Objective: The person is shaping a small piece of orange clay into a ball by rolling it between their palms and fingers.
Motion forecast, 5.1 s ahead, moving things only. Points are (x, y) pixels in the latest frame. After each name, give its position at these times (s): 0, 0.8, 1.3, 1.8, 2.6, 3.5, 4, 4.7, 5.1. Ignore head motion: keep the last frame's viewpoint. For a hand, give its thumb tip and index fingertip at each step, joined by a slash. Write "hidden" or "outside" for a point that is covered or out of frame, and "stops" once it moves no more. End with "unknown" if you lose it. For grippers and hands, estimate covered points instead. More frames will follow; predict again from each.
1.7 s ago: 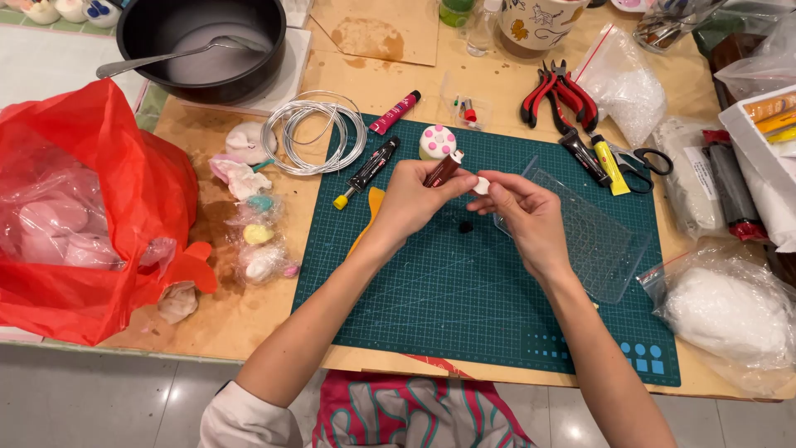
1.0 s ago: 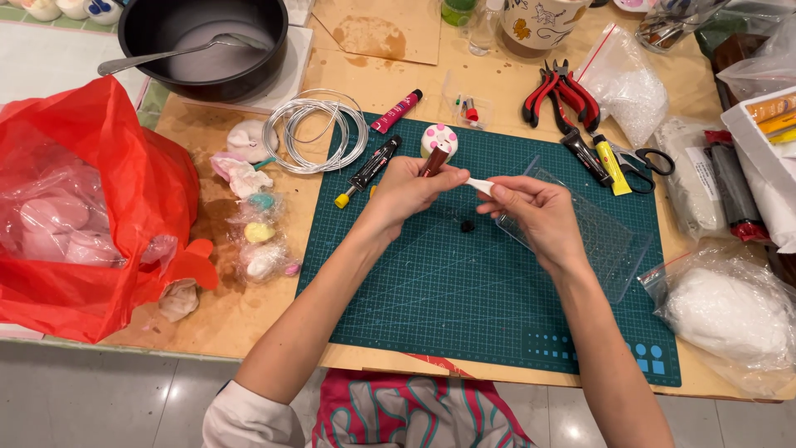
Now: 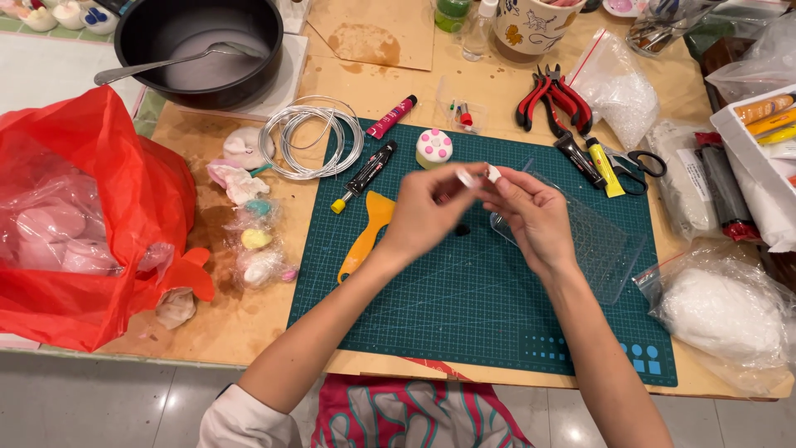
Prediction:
small piece of white and orange clay: (493, 174) (474, 197) (464, 215) (466, 202) (484, 185) (480, 189) (481, 187) (486, 181) (479, 211)
brown paint tube: (453, 185) (436, 175) (440, 185) (434, 173) (452, 192) (447, 181) (438, 169) (432, 172) (441, 179)
left hand: (479, 188)/(486, 170) (466, 187)/(454, 205) (464, 206)/(456, 214) (460, 189)/(453, 199) (481, 186)/(478, 181) (479, 184)/(470, 185) (468, 179)/(473, 183) (468, 177)/(470, 173) (472, 198)/(478, 196)
right hand: (505, 183)/(493, 170) (486, 199)/(474, 190) (478, 210)/(468, 206) (487, 207)/(478, 204) (508, 180)/(484, 185) (495, 194)/(483, 171) (488, 196)/(481, 188) (495, 196)/(492, 181) (484, 224)/(491, 183)

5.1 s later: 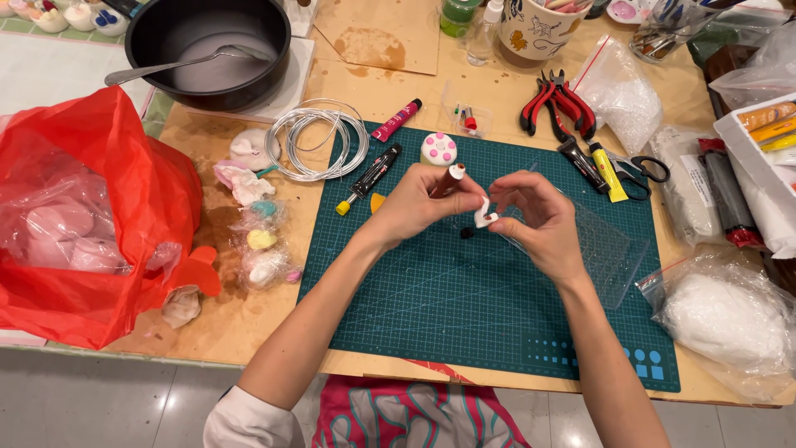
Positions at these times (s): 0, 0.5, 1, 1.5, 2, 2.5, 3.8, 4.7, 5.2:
small piece of white and orange clay: (484, 214) (482, 211) (489, 196) (487, 200) (489, 198) (486, 188) (498, 192) (492, 189) (543, 176)
brown paint tube: (446, 182) (449, 180) (445, 179) (451, 184) (456, 188) (447, 180) (458, 202) (450, 191) (459, 196)
left hand: (477, 201)/(483, 199) (482, 200)/(463, 193) (477, 196)/(479, 191) (481, 205)/(481, 205) (481, 204)/(477, 202) (476, 187)/(467, 182) (497, 206)/(500, 180) (485, 199)/(493, 181) (483, 221)/(477, 181)
right hand: (489, 227)/(496, 186) (487, 223)/(483, 194) (495, 207)/(494, 196) (494, 205)/(486, 195) (502, 194)/(491, 193) (497, 199)/(490, 188) (512, 196)/(500, 192) (504, 196)/(492, 189) (563, 170)/(541, 174)

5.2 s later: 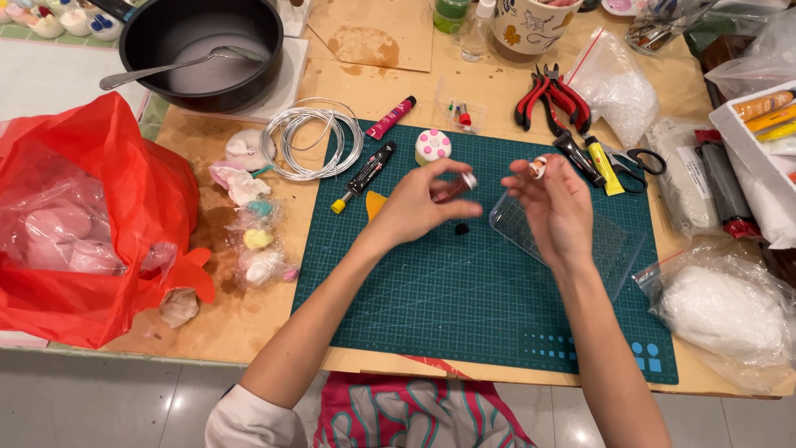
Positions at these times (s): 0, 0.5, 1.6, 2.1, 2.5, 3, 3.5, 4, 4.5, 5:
small piece of white and orange clay: (537, 167) (475, 202) (546, 184) (552, 184) (552, 182) (570, 172) (611, 162) (636, 156) (655, 158) (617, 158)
brown paint tube: (453, 188) (449, 244) (472, 217) (471, 193) (475, 189) (495, 178) (535, 161) (558, 151) (574, 147) (561, 145)
small black tube cap: (460, 229) (466, 234) (509, 194) (510, 187) (512, 184) hidden hidden hidden hidden hidden
left hand: (477, 213)/(471, 173) (468, 268)/(446, 225) (484, 198)/(486, 225) (502, 207)/(487, 192) (511, 200)/(494, 183) (505, 171)/(502, 160) (546, 163)/(544, 155) (567, 167)/(577, 146) (581, 159)/(594, 140) (589, 129)/(593, 116)
right hand: (557, 160)/(535, 165) (490, 189)/(475, 198) (569, 176)/(547, 180) (576, 176)/(548, 183) (575, 171)/(545, 179) (591, 165)/(569, 167) (633, 158)/(609, 155) (655, 157)/(627, 139) (673, 157)/(653, 145) (639, 159)/(623, 158)

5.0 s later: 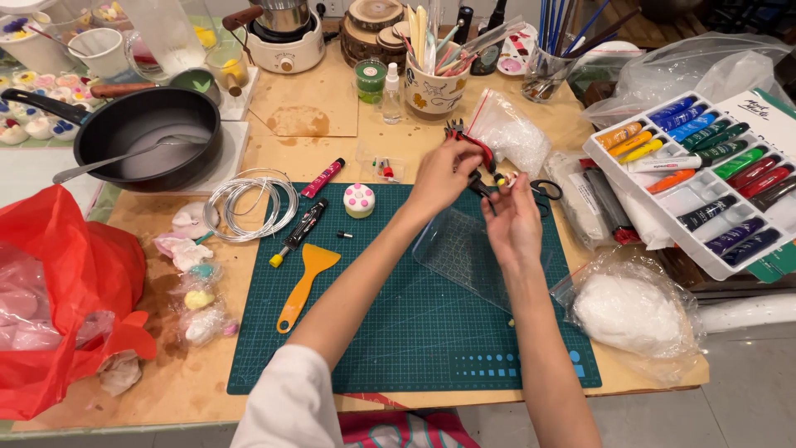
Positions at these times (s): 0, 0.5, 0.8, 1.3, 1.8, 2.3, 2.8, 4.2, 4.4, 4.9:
small piece of white and orange clay: (509, 180) (429, 191) (403, 204) (400, 205) (397, 201) (400, 201) (400, 202) (397, 200) (399, 205) (402, 205)
brown paint tube: (473, 178) (443, 173) stops
left hand: (476, 160)/(478, 149) (424, 201)/(428, 185) (397, 205)/(399, 202) (395, 211)/(396, 206) (387, 203)/(392, 200) (390, 203)/(389, 197) (387, 205)/(384, 197) (385, 212)/(384, 198) (394, 212)/(382, 204) (400, 216)/(392, 199)
right hand: (526, 179)/(514, 180) (454, 196)/(432, 194) (421, 210)/(403, 207) (414, 213)/(406, 211) (418, 209)/(409, 207) (419, 209)/(404, 204) (425, 207)/(410, 204) (415, 208)/(405, 200) (423, 206)/(408, 203) (431, 203)/(409, 204)

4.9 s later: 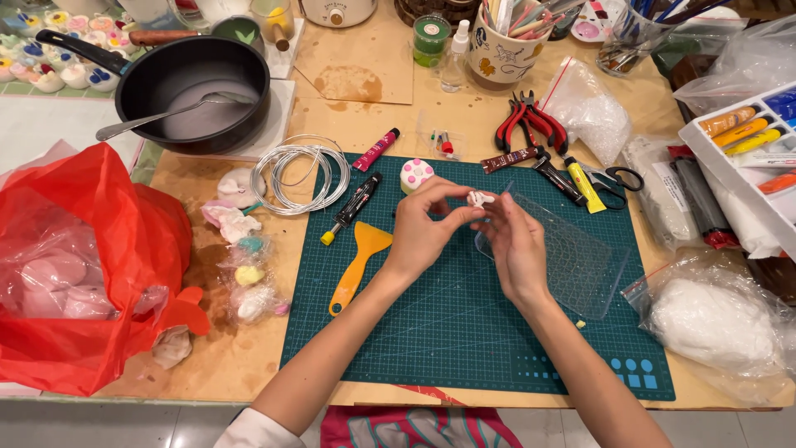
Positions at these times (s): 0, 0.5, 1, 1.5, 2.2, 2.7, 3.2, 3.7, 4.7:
small piece of white and orange clay: (479, 199) (455, 192) (481, 210) (478, 214) (480, 213) (481, 213) (486, 206) (481, 217) (482, 212)
left hand: (479, 213)/(470, 192) (456, 198)/(444, 195) (484, 226)/(474, 205) (479, 227)/(482, 200) (478, 220)/(498, 193) (484, 228)/(487, 202) (478, 211)/(486, 195) (485, 228)/(493, 199) (477, 231)/(490, 193)
right hand: (511, 199)/(483, 197) (444, 236)/(464, 184) (505, 200)/(471, 211) (496, 206)/(464, 213) (491, 208)/(467, 213) (491, 210)/(463, 214) (505, 201)/(463, 205) (492, 206)/(466, 209) (511, 193)/(468, 205)

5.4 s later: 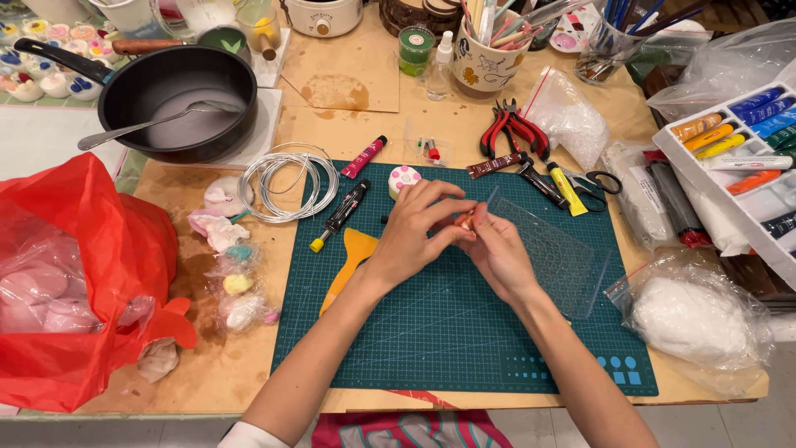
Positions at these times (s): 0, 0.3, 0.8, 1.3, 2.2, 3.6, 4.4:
small piece of white and orange clay: (465, 223) (450, 209) (437, 198) (447, 196) (442, 208) hidden (492, 239)
left hand: (469, 236)/(470, 207) (453, 222)/(448, 209) (452, 206)/(446, 177) (458, 216)/(451, 184) (441, 214)/(445, 202) (521, 292)/(524, 243) (492, 247)/(492, 234)
right hand: (484, 209)/(463, 231) (515, 191)/(436, 201) (532, 200)/(431, 197) (551, 192)/(447, 191) (521, 195)/(436, 215) (585, 194)/(498, 163) (560, 191)/(477, 170)

